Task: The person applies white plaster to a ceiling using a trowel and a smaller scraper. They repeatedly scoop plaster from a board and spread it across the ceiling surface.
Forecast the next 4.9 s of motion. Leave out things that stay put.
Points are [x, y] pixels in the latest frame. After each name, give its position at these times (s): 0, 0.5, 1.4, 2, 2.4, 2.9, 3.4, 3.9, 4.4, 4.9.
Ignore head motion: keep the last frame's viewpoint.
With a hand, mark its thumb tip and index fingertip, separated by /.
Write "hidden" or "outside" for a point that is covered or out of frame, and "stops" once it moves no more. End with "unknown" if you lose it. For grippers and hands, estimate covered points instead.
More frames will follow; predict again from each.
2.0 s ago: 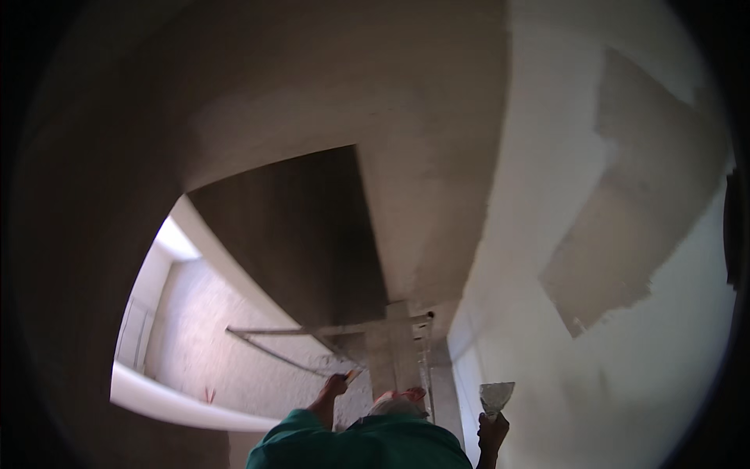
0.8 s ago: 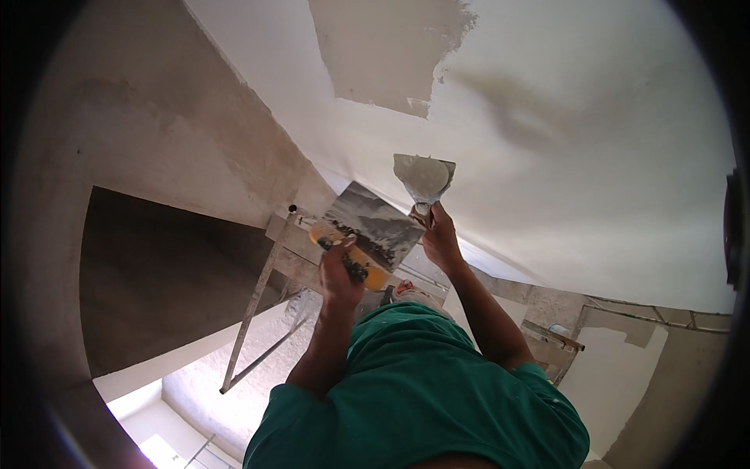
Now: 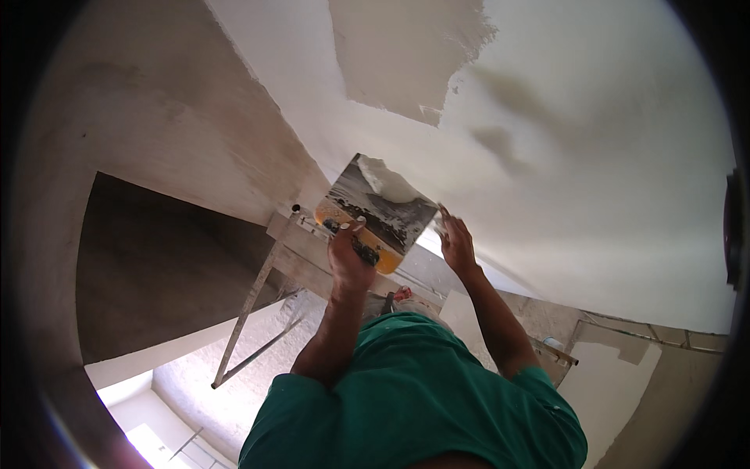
wide skimming trowel with yellow and black handle: [375, 213] [375, 185] [374, 189] hidden outside [378, 200] [476, 28] [375, 221] [377, 160] [293, 120]
small metal putty scraper: [439, 211] [509, 364] [495, 389] [495, 382] [494, 386] [501, 391] [487, 384] [493, 395] [487, 394] [488, 385]
left hand: [357, 224]/[359, 209] [366, 195]/[361, 182] [363, 189]/[361, 181] unknown
right hand: [439, 231]/[442, 203] [504, 385]/[517, 368] [485, 409]/[494, 399] [491, 397]/[491, 393] [487, 403]/[489, 397] [493, 409]/[495, 403] [483, 402]/[482, 398] [488, 414]/[488, 410] [484, 414]/[483, 407] [480, 405]/[483, 400]

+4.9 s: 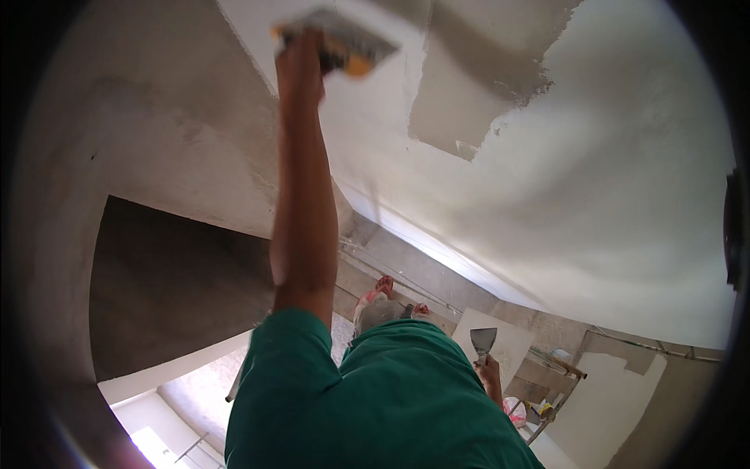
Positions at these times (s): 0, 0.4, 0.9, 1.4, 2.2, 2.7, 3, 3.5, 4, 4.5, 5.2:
wide skimming trowel with yellow and black handle: [336, 42] [386, 158] [390, 41] [347, 136] [357, 56] outside [367, 148] [379, 117] [329, 38] [383, 150] [353, 26]
small metal putty scraper: [483, 342] [490, 359] [481, 346] [485, 344] [477, 338] [484, 333] [484, 345] [478, 349] [483, 332] [482, 354] [484, 330]
left hand: [317, 30]/[319, 31] [378, 153]/[379, 157] [371, 23]/[371, 34] [336, 135]/[335, 132] [337, 46]/[337, 56] outside [356, 144]/[356, 144] [367, 108]/[372, 116] [303, 26]/[306, 28] [374, 144]/[375, 145] [315, 2]/[320, 8]
right hand: [476, 364]/[478, 359] [485, 382]/[485, 377] [476, 369]/[475, 361] [481, 368]/[479, 362] [471, 360]/[472, 355] [477, 356]/[478, 351] [477, 368]/[479, 363] [474, 372]/[472, 367] [476, 355]/[477, 350] [477, 377]/[478, 372] [478, 353]/[479, 348]

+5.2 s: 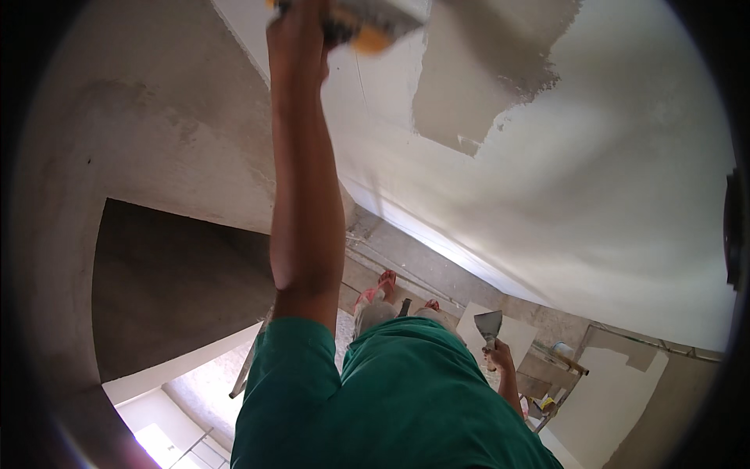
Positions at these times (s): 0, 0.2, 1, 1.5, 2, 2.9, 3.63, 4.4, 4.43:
wide skimming trowel with yellow and black handle: [357, 20] [348, 134] [360, 52] [322, 114] [361, 130] [359, 133] [388, 84] [386, 128] [387, 122]
small metal putty scraper: [489, 326] [490, 336] [484, 336] [487, 335] [486, 349] [488, 334] [487, 339] stops
left hand: outside/[323, 2] [337, 135]/[334, 130] [343, 42]/[343, 50] [306, 111]/[309, 110] [354, 121]/[355, 125] [344, 129]/[346, 129] [378, 73]/[382, 85] [379, 123]/[381, 127] [378, 116]/[381, 121]
right hand: [483, 349]/[484, 344] [486, 359]/[486, 354] [480, 359]/[479, 356] [484, 359]/[484, 354] [480, 371]/[481, 367] [485, 358]/[486, 352] [483, 363]/[483, 358] stops

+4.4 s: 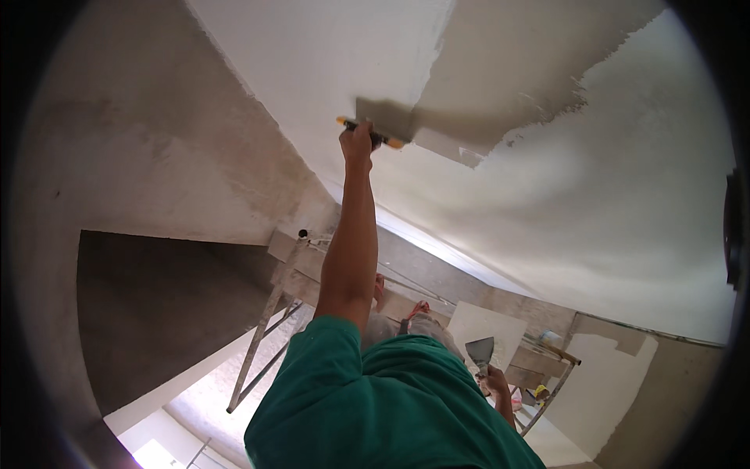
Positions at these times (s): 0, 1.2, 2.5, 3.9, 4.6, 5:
wide skimming trowel with yellow and black handle: [377, 128] [358, 144] [341, 77] [334, 138] [363, 106] [359, 108]
small metal putty scraper: [480, 353] [480, 354] [481, 344] [482, 344] [475, 350] [476, 334]
left hand: [367, 121]/[370, 126] [353, 143]/[354, 145] [329, 73]/[339, 81] [317, 132]/[321, 135] [352, 97]/[356, 104] outside

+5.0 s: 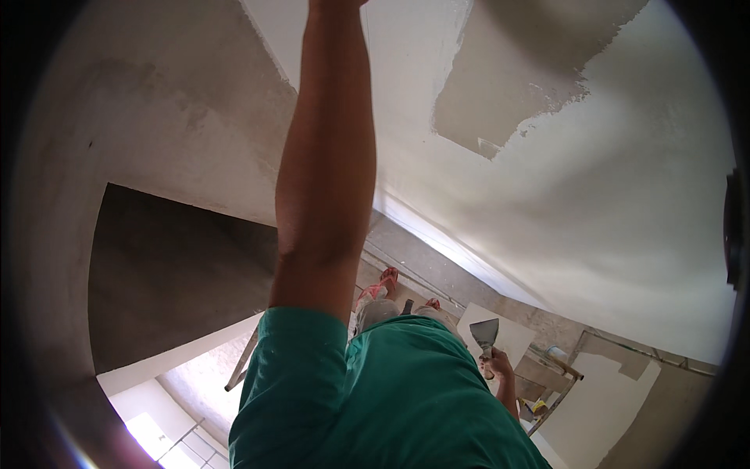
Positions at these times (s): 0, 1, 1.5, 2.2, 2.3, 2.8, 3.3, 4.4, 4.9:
wide skimming trowel with yellow and black handle: [398, 100] [387, 105] [392, 117] [400, 134] [401, 131] [440, 11] [366, 137] hidden [391, 137]
small metal putty scraper: [484, 334] [482, 354] [485, 340] [485, 353] [482, 355] [482, 335] [488, 350] [484, 330] [486, 343]
left hand: outside [380, 97]/[383, 105] outside [394, 129]/[394, 134] [397, 124]/[397, 130] outside [360, 131]/[359, 131] outside [383, 130]/[384, 134]
right hand: [481, 362]/[481, 357] [478, 378]/[477, 373] [481, 364]/[481, 359] [479, 379]/[479, 374] [477, 379]/[478, 374] [478, 361]/[478, 357] [485, 374]/[485, 370] [479, 355]/[479, 349] [481, 367]/[481, 362]

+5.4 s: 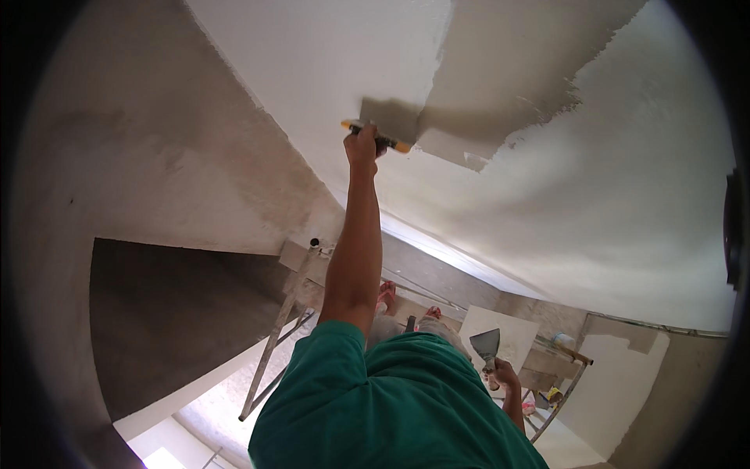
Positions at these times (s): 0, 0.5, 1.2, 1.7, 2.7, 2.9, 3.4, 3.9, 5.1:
wide skimming trowel with yellow and black handle: [382, 129] [369, 11] [418, 232] [373, 212] [348, 198] [367, 182] [383, 153] [361, 128] [324, 71]
small metal putty scraper: [486, 346] [495, 305] [478, 242] [483, 252] [512, 294] [507, 292] [505, 302] [503, 296] [502, 293]
left hand: [371, 123]/[375, 129] outside [414, 266]/[413, 248] [378, 217]/[375, 217] [341, 204]/[339, 195] [363, 182]/[364, 183] [380, 145]/[381, 153] [353, 123]/[355, 122] [305, 68]/[307, 68]
right hand: [484, 369]/[484, 364] [494, 331]/[496, 328] [491, 279]/[494, 262] [485, 287]/[490, 273] [506, 318]/[509, 316] [501, 317]/[504, 314] [496, 326]/[500, 325] [495, 322]/[499, 319] [496, 319]/[499, 318]

